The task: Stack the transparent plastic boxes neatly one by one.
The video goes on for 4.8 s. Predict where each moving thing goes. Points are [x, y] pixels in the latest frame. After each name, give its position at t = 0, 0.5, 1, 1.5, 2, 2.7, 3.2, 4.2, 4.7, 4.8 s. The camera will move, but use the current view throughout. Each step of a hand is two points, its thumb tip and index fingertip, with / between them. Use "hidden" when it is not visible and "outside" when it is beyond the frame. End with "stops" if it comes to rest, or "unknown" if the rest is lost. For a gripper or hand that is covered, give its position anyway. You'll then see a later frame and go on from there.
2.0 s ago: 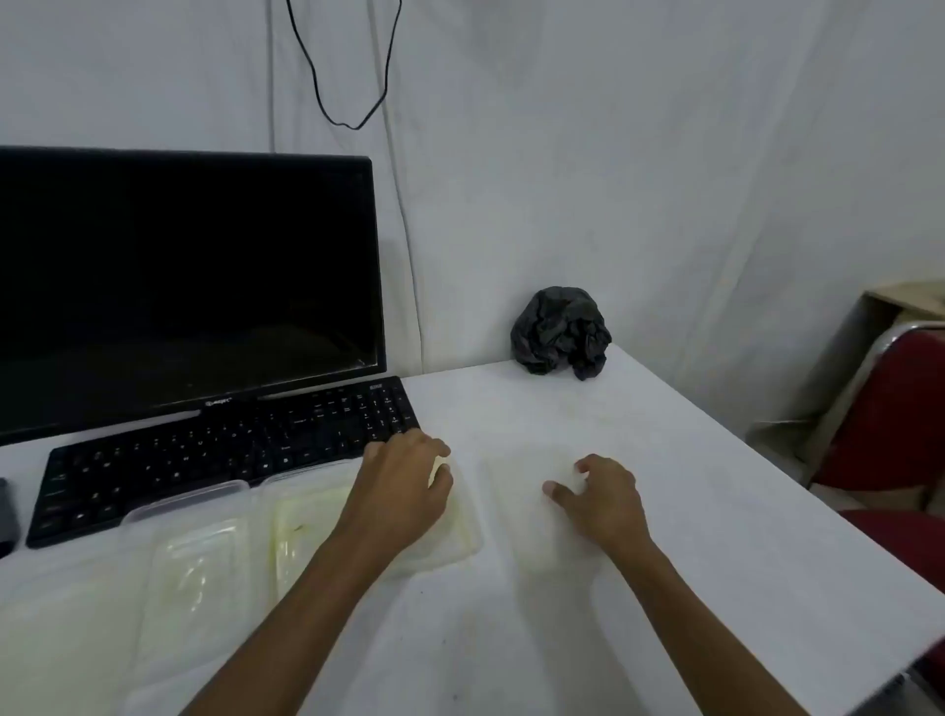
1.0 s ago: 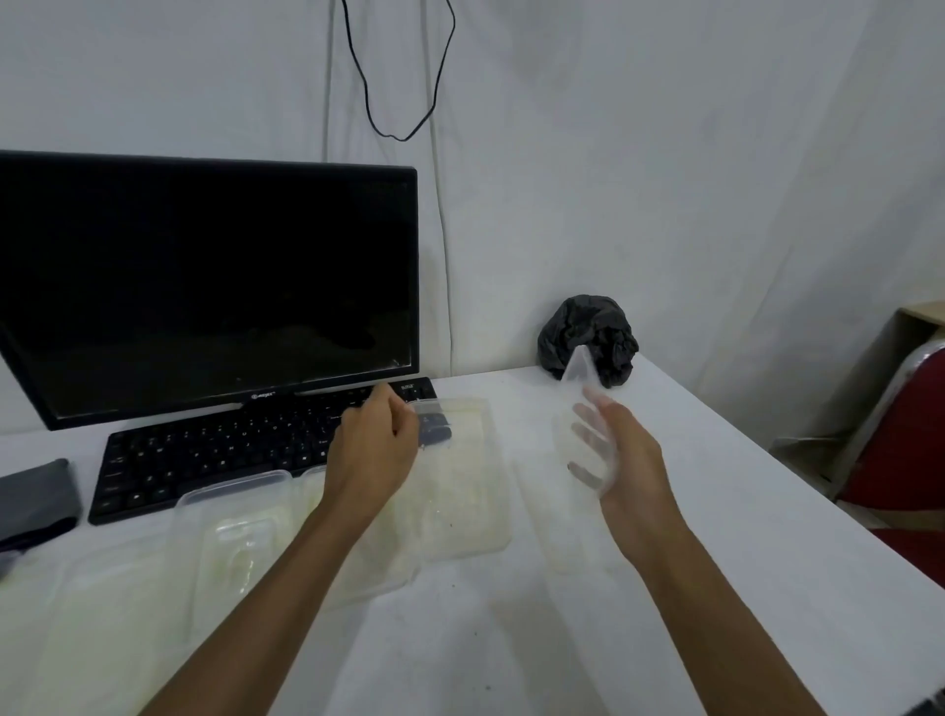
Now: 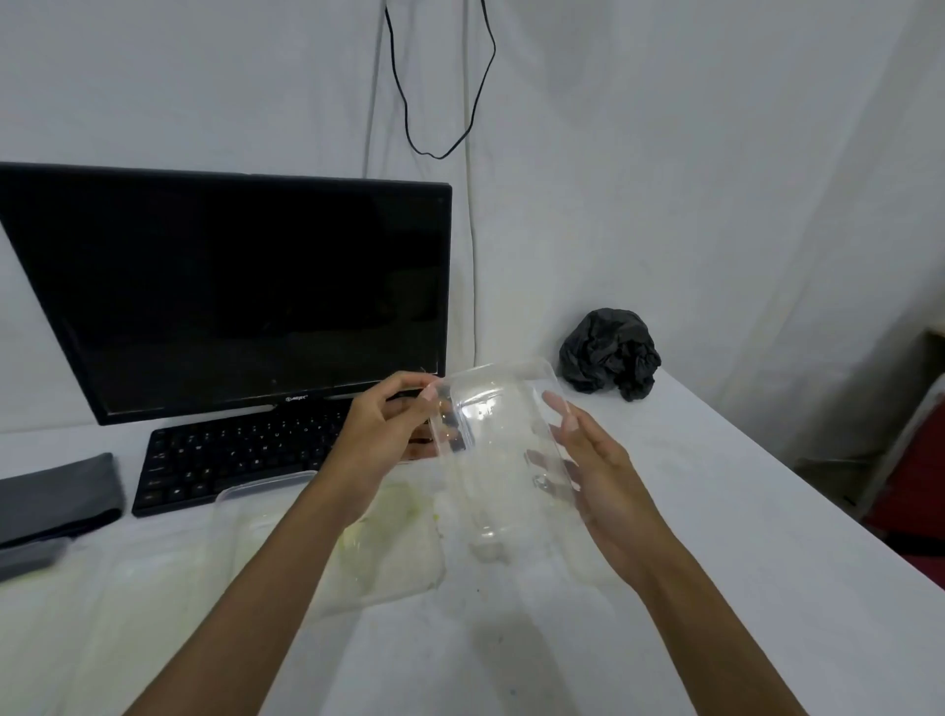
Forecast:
transparent plastic box: [496, 469] [497, 470] [498, 470] [501, 471] [480, 456] [513, 516] stops
transparent plastic box: [381, 542] [381, 542] [381, 542] [381, 542] [381, 542] [382, 535] [405, 506] [474, 472] [515, 474] [515, 474]
clear plastic lid: [505, 450] [501, 455] [500, 456] [502, 457] [478, 442] [505, 502] [505, 502] [505, 502] hidden hidden
clear plastic lid: hidden hidden hidden hidden hidden [596, 518] [596, 518] [583, 436] [523, 459] [521, 459]
left hand: [433, 390]/[443, 382] [426, 401]/[440, 395] [425, 401]/[441, 393] [428, 397]/[443, 390] [405, 391]/[415, 383] [342, 468]/[344, 472] [361, 435]/[373, 429] [395, 415]/[405, 419] [442, 429]/[453, 432] [440, 429]/[453, 434]
right hand: [566, 414]/[546, 394] [552, 415]/[536, 388] [550, 422]/[539, 390] [542, 429]/[541, 397] [539, 450]/[516, 445] [549, 486]/[561, 483] [563, 542]/[606, 500] [667, 447]/[619, 451] [608, 457]/[578, 456] [607, 454]/[579, 452]

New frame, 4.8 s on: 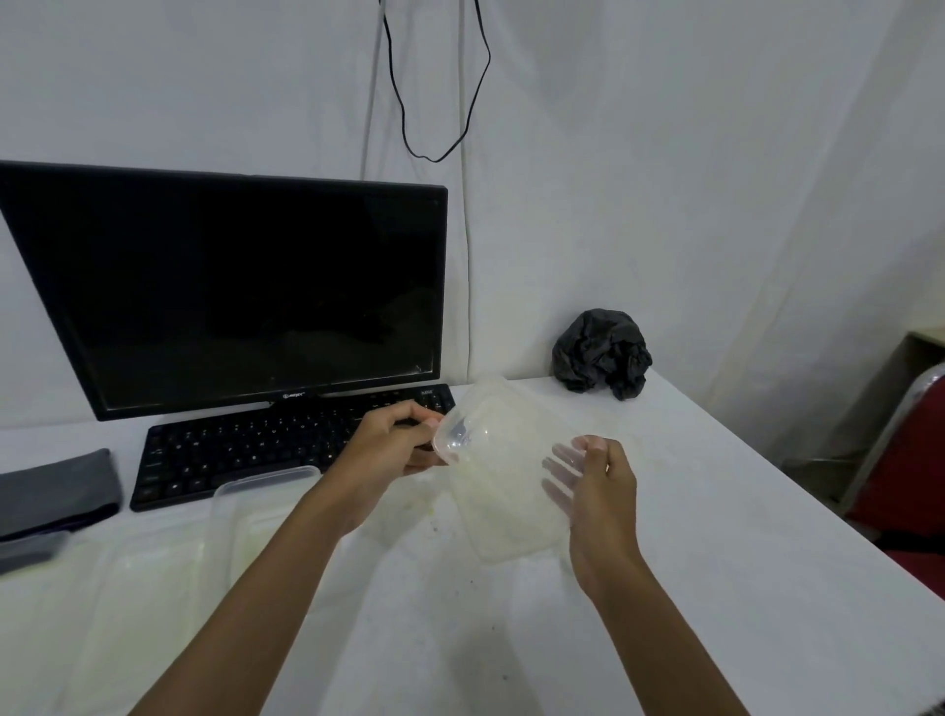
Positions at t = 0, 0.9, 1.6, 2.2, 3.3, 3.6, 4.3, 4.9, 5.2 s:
transparent plastic box: [508, 468] [502, 472] [511, 489] [519, 462] stops
transparent plastic box: [267, 546] [267, 546] [267, 546] [267, 546] [267, 546] [267, 546] [281, 539] [297, 497] [298, 492]
clear plastic lid: [514, 453] [502, 459] [511, 477] [517, 450] stops
clear plastic lid: hidden hidden [616, 508] [616, 508] [582, 417] [418, 438] [332, 487] [293, 476] [294, 473]
left hand: [436, 424]/[447, 429] [465, 453]/[437, 402] [496, 483]/[465, 433] [512, 461]/[481, 416] [463, 371]/[468, 371] [356, 392]/[364, 394] [215, 465]/[208, 487] [215, 415]/[217, 423] [214, 414]/[221, 422]
right hand: [596, 448]/[570, 446] [565, 469]/[559, 474] [567, 526]/[604, 501] [592, 528]/[640, 485] [630, 415]/[561, 415] [503, 456]/[470, 460] [402, 518]/[386, 506] [365, 513]/[356, 503] [368, 510]/[356, 494]

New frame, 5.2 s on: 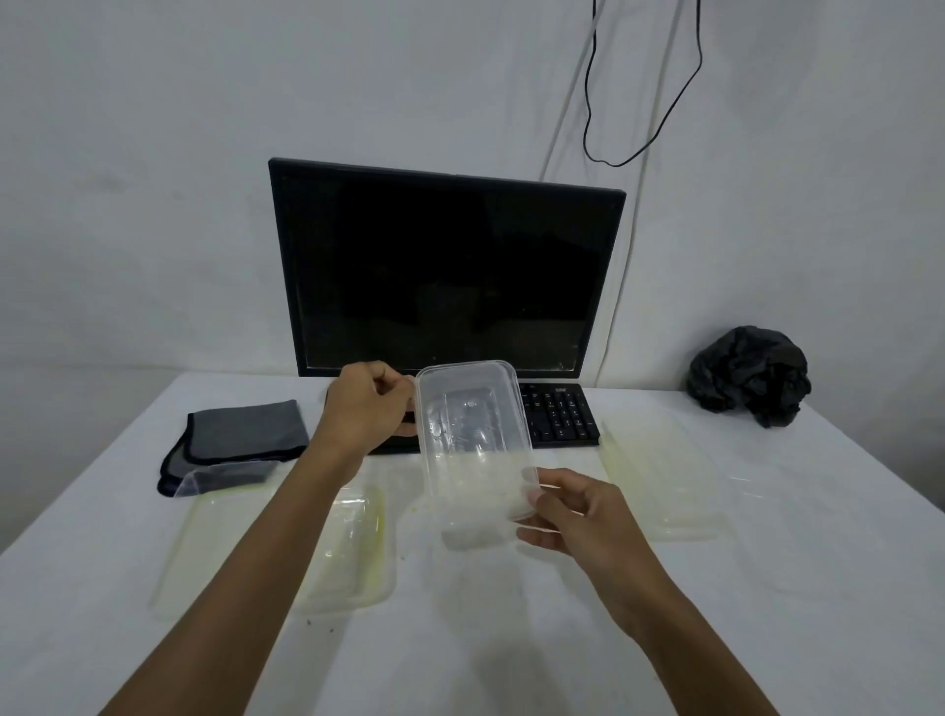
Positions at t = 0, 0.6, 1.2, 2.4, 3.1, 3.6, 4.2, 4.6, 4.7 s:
transparent plastic box: [475, 462] [482, 459] [489, 448] [674, 454] stops
transparent plastic box: [340, 540] [340, 540] [340, 540] [340, 540] [340, 540] [340, 540] [361, 515] [416, 486] [423, 484]
clear plastic lid: [475, 444] [482, 443] [488, 435] [674, 436] stops
clear plastic lid: hidden hidden hidden [789, 538] [821, 420] [558, 417] [438, 464] [425, 466] [426, 467]
left hand: [407, 382]/[412, 390] [429, 373]/[436, 374] [429, 373]/[436, 371] [678, 464]/[691, 447] [682, 466]/[695, 443] [405, 423]/[414, 423] [309, 426]/[306, 445] [347, 395]/[349, 409] [351, 401]/[356, 410]
right hand: [536, 490]/[524, 474] [531, 488]/[532, 470] [544, 479]/[543, 455] [742, 555]/[770, 532] [879, 484]/[864, 464] [623, 438]/[600, 432] [485, 491]/[481, 484] [487, 488]/[479, 491] [492, 489]/[484, 494]

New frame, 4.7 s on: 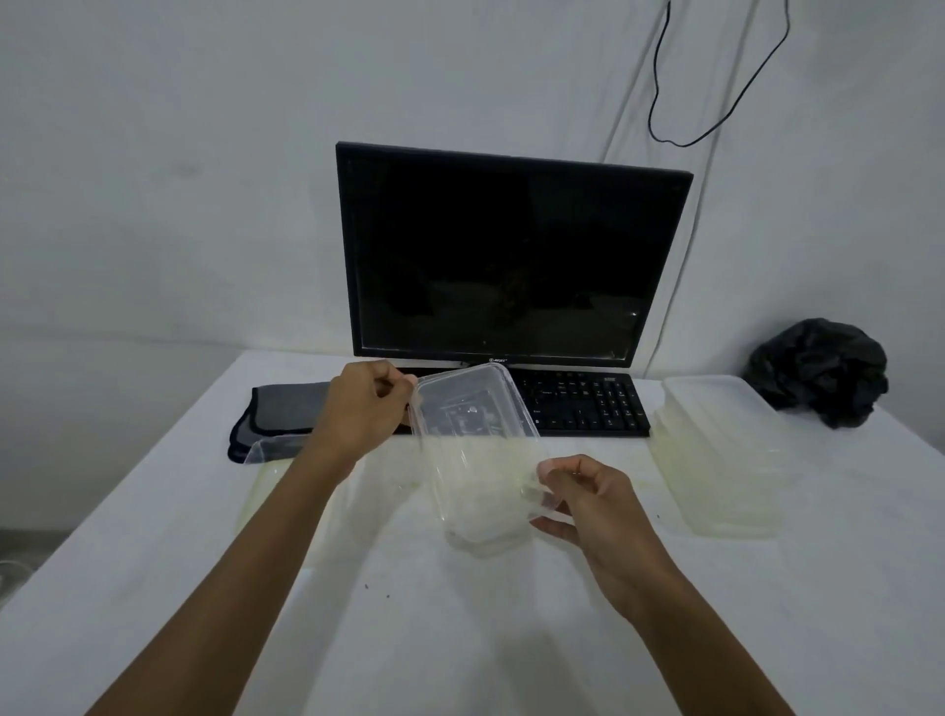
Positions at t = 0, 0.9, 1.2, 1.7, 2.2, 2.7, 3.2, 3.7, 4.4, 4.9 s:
transparent plastic box: [475, 464] [502, 452] [550, 440] [737, 406] [740, 419] stops
transparent plastic box: [292, 503] [292, 503] [292, 503] [292, 503] [292, 503] [292, 503] [292, 503] [292, 503] [320, 493] [447, 450]
clear plastic lid: [478, 447] [501, 441] [546, 423] [741, 389] [741, 401] stops
clear plastic lid: hidden hidden hidden hidden hidden [859, 552] [918, 397] [523, 396] [372, 470] [451, 433]
left hand: [408, 380]/[412, 388] [441, 384]/[436, 394] [453, 377]/[458, 385] [490, 429]/[504, 428] [539, 441]/[553, 439] [618, 462]/[634, 465] [626, 459]/[645, 462] [392, 400]/[408, 402] [270, 440]/[260, 465] [382, 411]/[389, 420]
right hand: [545, 472]/[535, 476] [557, 462]/[559, 472] [610, 424]/[613, 414] [839, 398]/[817, 393] [876, 432]/[848, 420] [797, 562]/[833, 564] outside [604, 419]/[576, 425] [423, 511]/[410, 500] [502, 468]/[497, 473]

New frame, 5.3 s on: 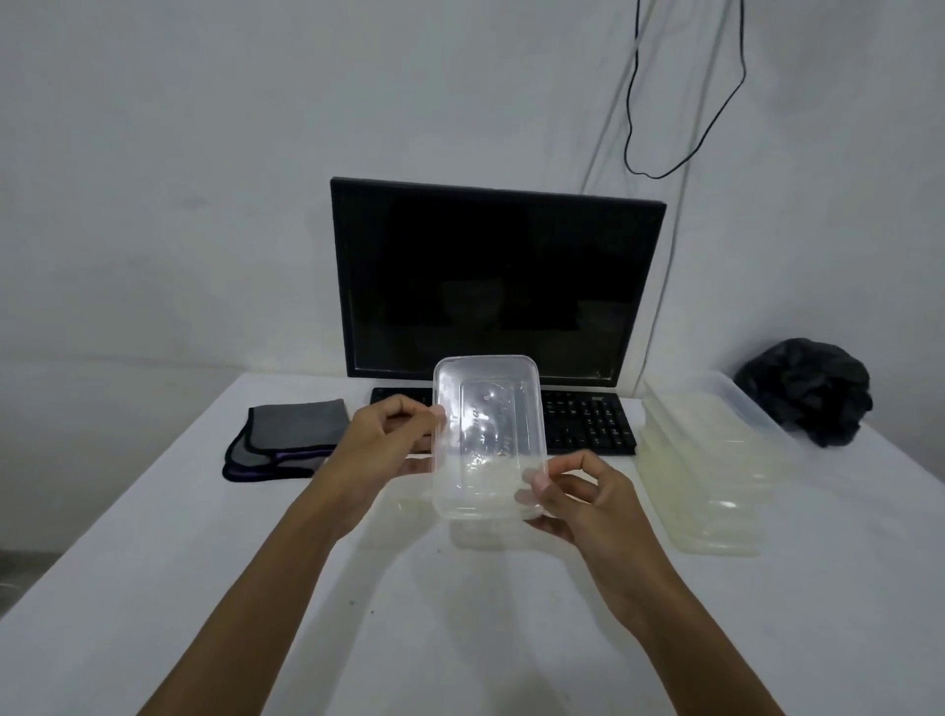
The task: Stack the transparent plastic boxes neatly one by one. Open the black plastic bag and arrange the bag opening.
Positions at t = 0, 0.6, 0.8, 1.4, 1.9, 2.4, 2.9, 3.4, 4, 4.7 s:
transparent plastic box: [489, 447] [693, 375] [736, 401] [746, 405] [758, 398] stops
clear plastic lid: [489, 435] [700, 365] [746, 385] [755, 390] [762, 384] stops
black plastic bag: [805, 390] [805, 390] [805, 390] [805, 390] [803, 388] [852, 400] outside outside outside outside
left hand: [437, 412]/[438, 427] [642, 375]/[617, 332] [726, 403]/[720, 369] [769, 392]/[754, 371] [770, 398]/[754, 382] [769, 399]/[755, 384] outside [914, 361]/outside outside [918, 428]/outside
right hand: [537, 478]/[545, 481] [773, 375]/[774, 365] [809, 394]/[802, 390] [862, 391]/[833, 380] [788, 380]/[771, 392] [896, 355]/[890, 394] outside outside outside outside

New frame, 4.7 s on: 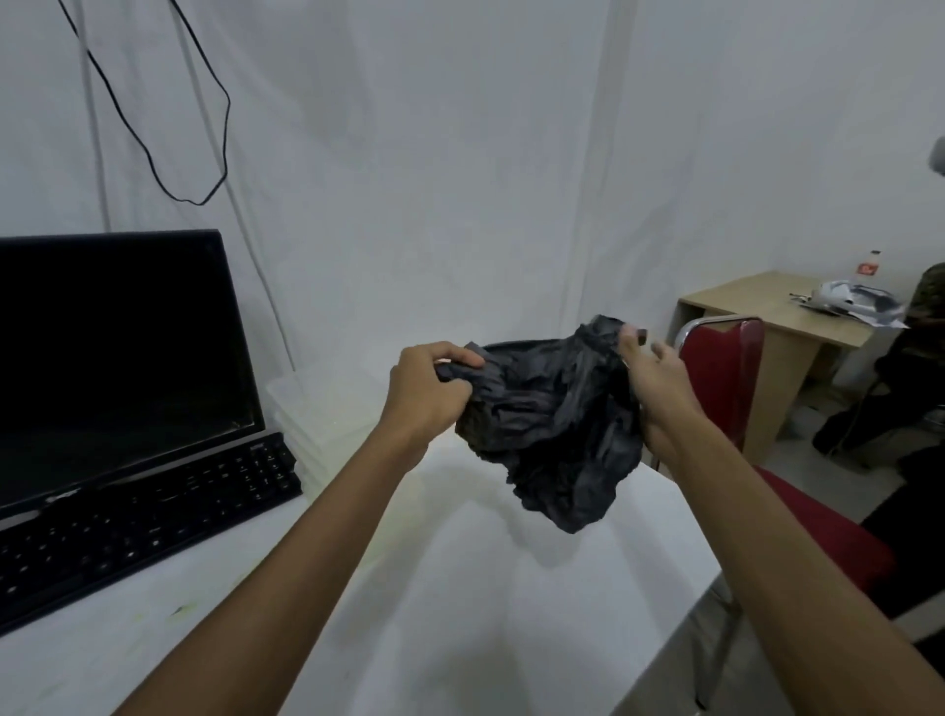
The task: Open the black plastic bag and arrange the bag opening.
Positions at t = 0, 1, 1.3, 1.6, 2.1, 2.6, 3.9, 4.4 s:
black plastic bag: [557, 418] [559, 407] [566, 429] [572, 408] [568, 416] [539, 418] [588, 468] [573, 480]
left hand: [456, 390]/[479, 367] [520, 339]/[493, 307] [563, 393]/[509, 332] [541, 373]/[500, 352] [479, 386]/[472, 369] [518, 386]/[502, 332] [474, 348]/[486, 352] [474, 350]/[487, 352]
right hand: [623, 330]/[630, 348] [567, 328]/[581, 371] [624, 328]/[607, 359] [647, 330]/[620, 342] [707, 335]/[688, 343] [528, 395]/[529, 417] [689, 311]/[664, 316] [562, 357]/[597, 313]

